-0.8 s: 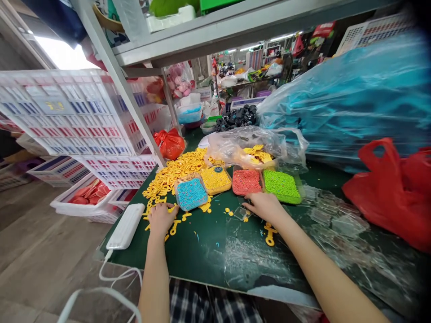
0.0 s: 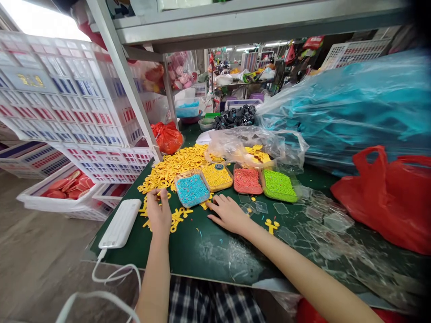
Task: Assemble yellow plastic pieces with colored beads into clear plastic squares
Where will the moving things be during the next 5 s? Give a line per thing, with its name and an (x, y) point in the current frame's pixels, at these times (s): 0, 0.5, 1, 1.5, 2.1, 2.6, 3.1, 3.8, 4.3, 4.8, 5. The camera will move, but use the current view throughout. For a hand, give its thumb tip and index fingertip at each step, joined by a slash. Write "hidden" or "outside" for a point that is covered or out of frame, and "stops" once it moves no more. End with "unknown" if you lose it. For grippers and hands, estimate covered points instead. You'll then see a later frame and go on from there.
yellow slotted plastic base: (205, 205) (216, 217) (219, 221) (224, 225) (223, 224) (219, 224) stops
yellow ring-ended plastic handle: hidden (205, 206) (210, 213) (215, 220) (212, 221) (209, 223) stops
left hand: (164, 190)/(163, 192) (207, 205)/(206, 208) (221, 215)/(218, 221) (222, 217)/(214, 230) (225, 222)/(219, 216) (197, 179)/(196, 180) (197, 185)/(196, 183) (200, 192)/(195, 195) (202, 194)/(199, 192) (201, 182)/(197, 186) (212, 198)/(210, 202)
right hand: (209, 216)/(208, 206) (221, 222)/(221, 218) (228, 208)/(223, 209) (224, 234)/(225, 221) (223, 234)/(227, 222) (222, 234)/(227, 223) (221, 233)/(225, 224) (220, 233)/(225, 222) stops

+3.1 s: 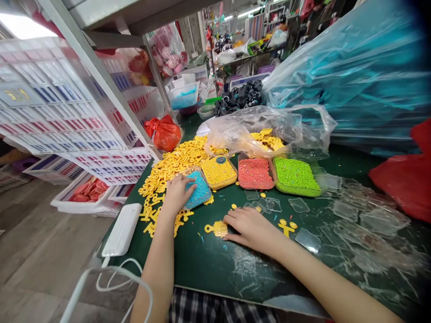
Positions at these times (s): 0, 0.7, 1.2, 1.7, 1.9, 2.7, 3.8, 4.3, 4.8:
left hand: (195, 184)/(195, 182) (199, 192)/(194, 196) (202, 194)/(198, 191) (196, 182)/(193, 187) (208, 203)/(207, 206) (224, 221)/(226, 220) (215, 210)/(222, 211) (225, 169)/(225, 171) (223, 180)/(221, 178)

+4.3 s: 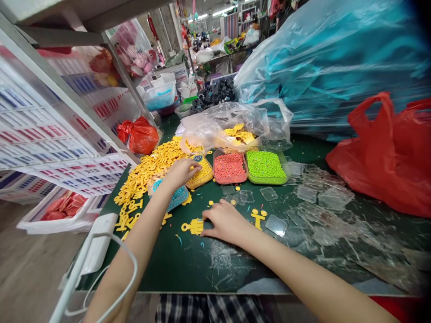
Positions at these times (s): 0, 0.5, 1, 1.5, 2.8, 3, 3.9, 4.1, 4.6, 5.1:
left hand: (199, 168)/(201, 170) (199, 179)/(198, 178) (203, 172)/(202, 172) (200, 224)/(202, 222) (196, 215)/(199, 215) (191, 175)/(190, 179) (241, 172)/(236, 175) (244, 166)/(239, 169) (199, 226)/(199, 229) (199, 230)/(204, 225)

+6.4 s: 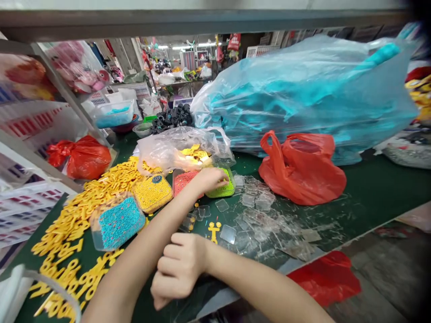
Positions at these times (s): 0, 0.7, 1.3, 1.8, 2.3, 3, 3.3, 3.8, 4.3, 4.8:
clear plastic square cover: hidden hidden hidden hidden (179, 225) (179, 225) (186, 216) (184, 217) (174, 218) (180, 216)
left hand: (226, 182)/(227, 182) (230, 180)/(228, 179) (146, 269)/(150, 269) (154, 265)/(158, 263) (158, 266)/(161, 263) (164, 255)/(166, 242) (186, 221)/(184, 209) (184, 222)/(182, 222) (170, 213)/(171, 215) (180, 218)/(185, 215)
right hand: (139, 309)/(168, 278) (144, 292)/(172, 274) (188, 214)/(191, 212) (190, 232)/(192, 221) (191, 223)/(194, 214) (205, 217)/(205, 209) (204, 219)/(205, 213) (169, 211)/(182, 217) (163, 210)/(176, 217) (169, 201)/(182, 207)

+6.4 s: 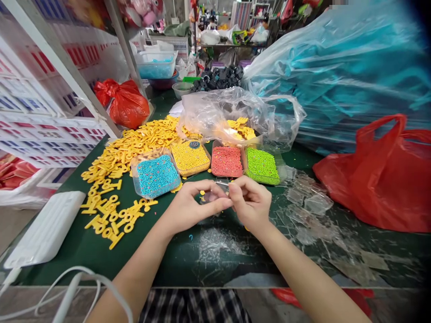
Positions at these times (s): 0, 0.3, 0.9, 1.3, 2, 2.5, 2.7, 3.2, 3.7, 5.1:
clear plastic square cover: (222, 190) (223, 192) (229, 197) (226, 194) (214, 209) (213, 213) (222, 205) (232, 204) (236, 200) (189, 220)
clear plastic square cover: (213, 201) (213, 210) (216, 214) (213, 215) (199, 205) (195, 205) (198, 197) (213, 197) (211, 199) hidden
left hand: (235, 201)/(223, 206) (227, 199)/(216, 209) (228, 208)/(224, 212) (228, 205)/(225, 213) (210, 184)/(206, 206) (199, 183)/(203, 206) (188, 183)/(214, 185) (205, 192)/(219, 169) (204, 193)/(214, 175) (190, 238)/(198, 213)
right hand: (228, 184)/(229, 200) (232, 184)/(232, 202) (237, 192)/(238, 210) (230, 203)/(227, 197) (208, 230)/(207, 189) (209, 232)/(208, 195) (221, 224)/(222, 188) (226, 222)/(228, 189) (229, 214)/(232, 185) (189, 218)/(206, 231)

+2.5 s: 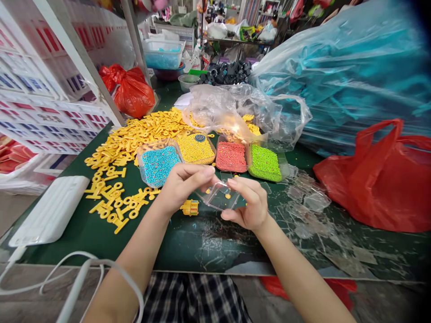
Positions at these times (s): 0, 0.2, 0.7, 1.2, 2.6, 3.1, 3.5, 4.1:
clear plastic square cover: (228, 197) (236, 191) (246, 191) (248, 188) (196, 208) (193, 207) (192, 207) (207, 186)
clear plastic square cover: (208, 191) (213, 183) (228, 183) (227, 184) hidden hidden hidden hidden
left hand: (214, 170)/(214, 193) (205, 168)/(228, 173) (222, 178)/(234, 157) (221, 178)/(230, 162) (196, 225)/(204, 202) (190, 216)/(194, 198) (189, 216)/(193, 199) (190, 210)/(192, 190)
right hand: (222, 216)/(225, 180) (233, 209)/(239, 174) (238, 208)/(243, 176) (240, 202)/(246, 173) (197, 206)/(212, 219) (200, 213)/(203, 194) (197, 217)/(199, 202) (208, 195)/(212, 184)

